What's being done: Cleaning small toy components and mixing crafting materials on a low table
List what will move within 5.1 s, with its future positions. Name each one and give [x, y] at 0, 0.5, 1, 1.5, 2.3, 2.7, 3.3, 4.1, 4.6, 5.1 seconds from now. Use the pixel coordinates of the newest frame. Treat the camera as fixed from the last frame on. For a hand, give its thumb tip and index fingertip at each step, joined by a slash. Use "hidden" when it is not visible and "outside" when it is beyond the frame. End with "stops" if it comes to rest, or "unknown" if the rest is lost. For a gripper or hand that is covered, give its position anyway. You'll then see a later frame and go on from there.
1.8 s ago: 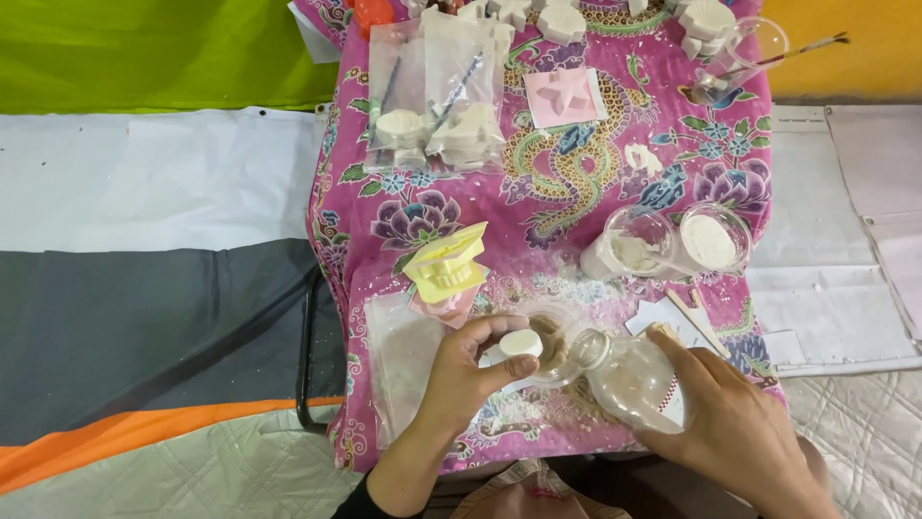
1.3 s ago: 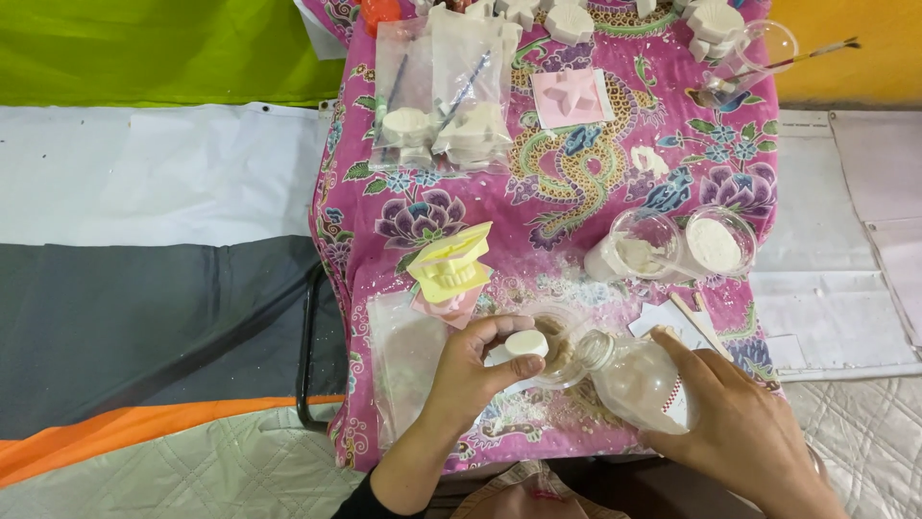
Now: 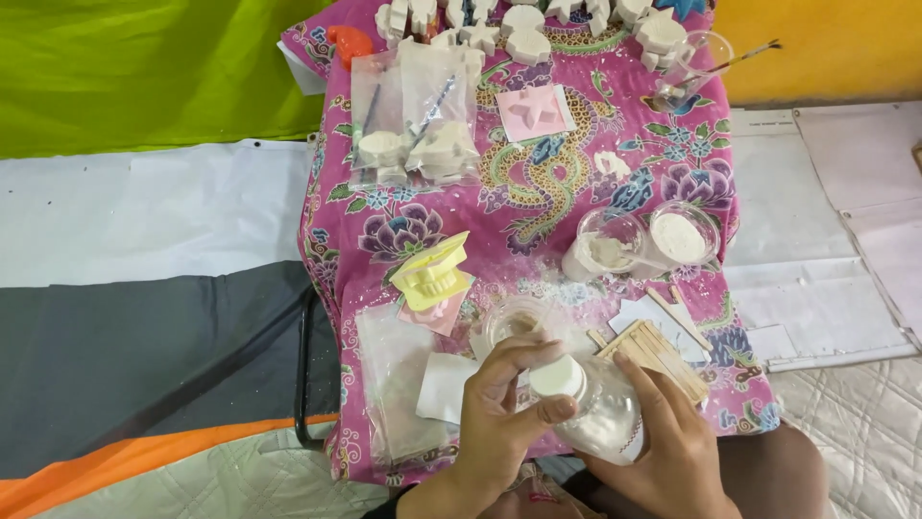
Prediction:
clear plastic water bottle: [602, 414] [617, 432] [629, 436] [686, 450] [792, 243] [785, 249] stops
white bottle cap: [555, 376] [588, 398] [605, 401] [702, 423] [880, 206] [866, 216] stops
clear plastic cup of beige paste: [516, 326] [516, 326] [516, 326] [516, 326] [516, 326] [537, 325] [556, 328] [546, 334] [551, 330] [555, 336]
wooden stirring stick: hidden hidden hidden hidden [612, 361] [612, 361] [588, 338] [554, 329] [546, 340] [555, 328]
left hand: [575, 410]/[562, 354] [596, 441]/[589, 414] [629, 438]/[601, 411] outside/[707, 383] [559, 377]/[473, 281] [566, 370]/[485, 277] [572, 349]/[515, 281] [571, 363]/[538, 294] [575, 354]/[534, 291] [568, 345]/[543, 297]
right hand: [590, 442]/[626, 360] [595, 463]/[644, 375] [602, 469]/[652, 377] [673, 507]/[703, 382] [761, 243]/[870, 223] [742, 257]/[864, 233] [581, 329]/[599, 278] [559, 333]/[547, 325] [550, 349]/[545, 345] [567, 336]/[561, 325]

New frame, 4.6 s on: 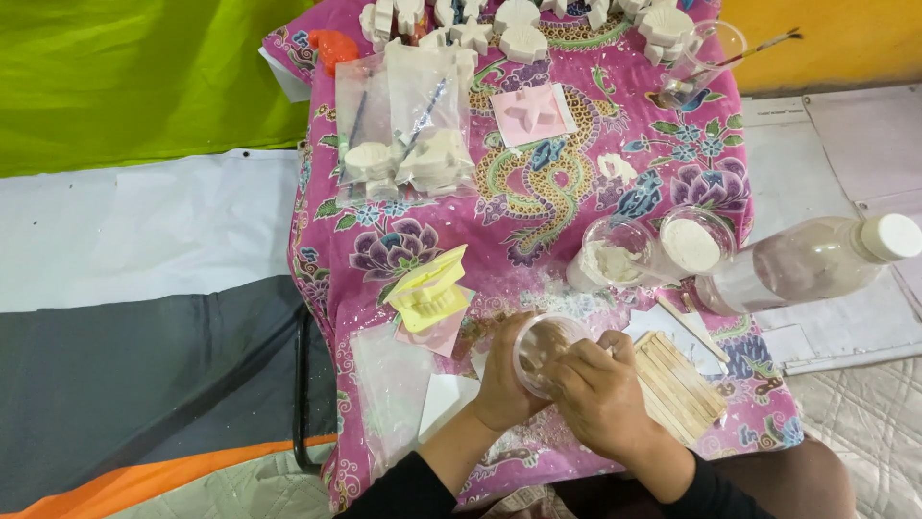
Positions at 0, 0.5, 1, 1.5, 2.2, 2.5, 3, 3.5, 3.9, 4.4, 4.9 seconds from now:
wooden stirring stick: [546, 366] [554, 352] [554, 355] [561, 346] [557, 354] [560, 346] [562, 359] [555, 351] [556, 350] [550, 355] [551, 361]
right hand: [550, 377]/[544, 375] [567, 362]/[561, 352] [578, 363]/[574, 362] [578, 355]/[564, 352] [572, 359]/[570, 354] [570, 358]/[561, 349] [580, 379]/[570, 371] [569, 353]/[558, 345] [565, 359]/[563, 346] [557, 365]/[553, 359] [559, 365]/[549, 361]

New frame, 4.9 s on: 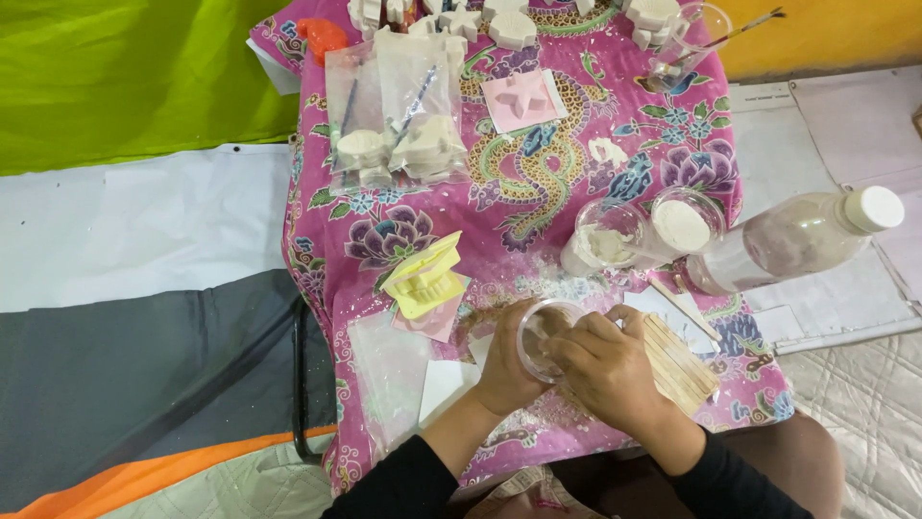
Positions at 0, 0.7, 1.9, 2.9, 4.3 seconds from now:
left hand: [575, 364]/[535, 304] [584, 370]/[550, 312] [587, 387]/[555, 313] [587, 379]/[543, 300] [588, 391]/[560, 312]
right hand: [557, 351]/[547, 347] [567, 346]/[560, 331] [575, 354]/[564, 347] [588, 362]/[578, 358] [568, 376]/[563, 371]

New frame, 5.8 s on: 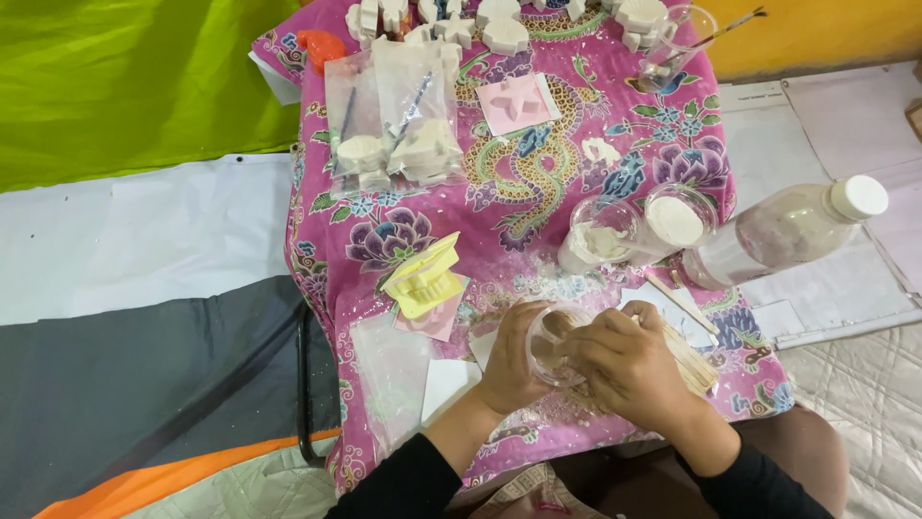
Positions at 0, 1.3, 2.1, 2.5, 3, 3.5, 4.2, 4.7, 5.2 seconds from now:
right hand: [581, 358]/[560, 353] [570, 342]/[565, 338] [568, 350]/[578, 359] [568, 360]/[578, 364] [567, 354]/[565, 352] [580, 348]/[571, 342] [568, 372]/[556, 353] [567, 374]/[559, 363] [570, 384]/[564, 371]

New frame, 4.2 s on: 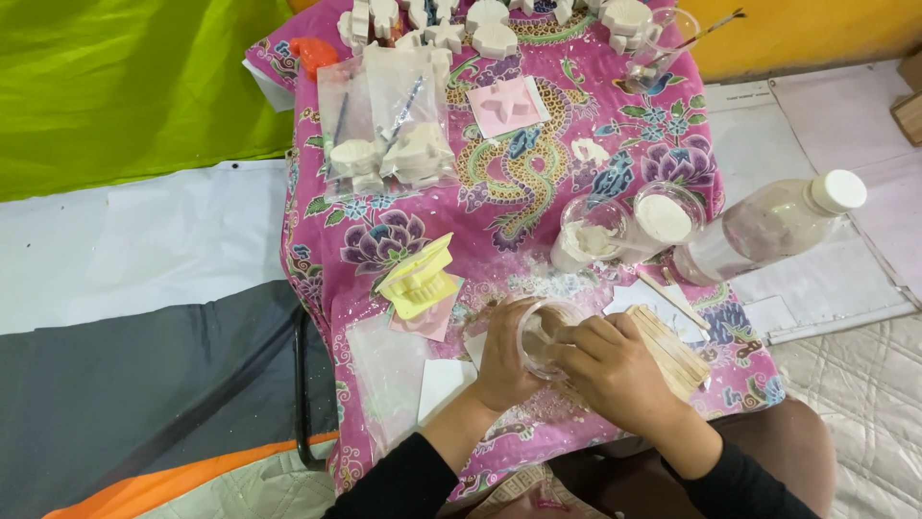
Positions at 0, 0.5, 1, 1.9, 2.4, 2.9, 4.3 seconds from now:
left hand: [568, 355]/[539, 303] [573, 379]/[539, 305] stops
right hand: [562, 369]/[551, 350] [562, 371]/[553, 360] [565, 380]/[559, 368] [564, 364]/[563, 354] [572, 358]/[566, 351] [571, 374]/[554, 356] [568, 342]/[554, 325]

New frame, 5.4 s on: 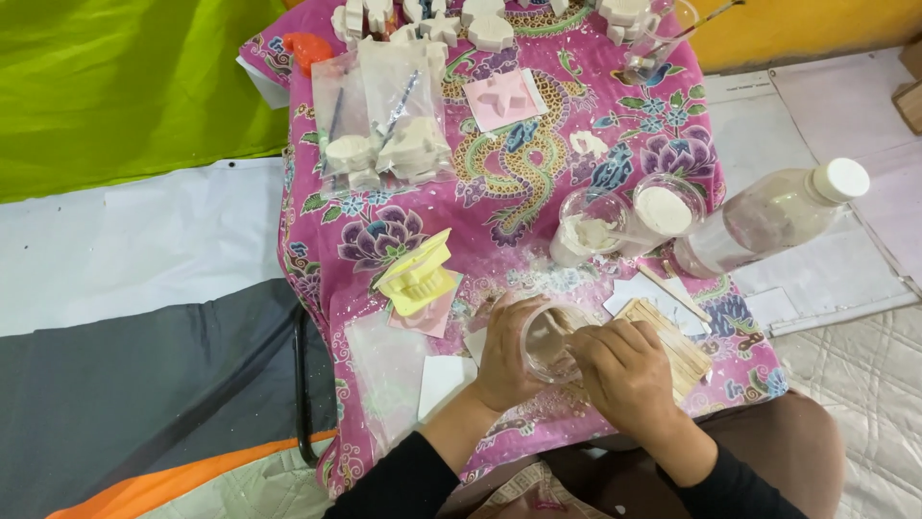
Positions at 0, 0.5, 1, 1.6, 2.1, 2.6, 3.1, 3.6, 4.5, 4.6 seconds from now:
wooden stirring stick: [559, 330] [554, 337] [557, 341] [562, 348] [551, 345] [556, 348] [556, 350] [555, 361] [557, 339] [557, 331]
right hand: [579, 347]/[572, 340] [583, 354]/[567, 338] [597, 376]/[567, 352] [568, 361]/[568, 357] [572, 369]/[561, 355] [565, 355]/[557, 341] [583, 367]/[575, 353] [589, 393]/[581, 373] [578, 359]/[567, 344] [577, 351]/[566, 338]

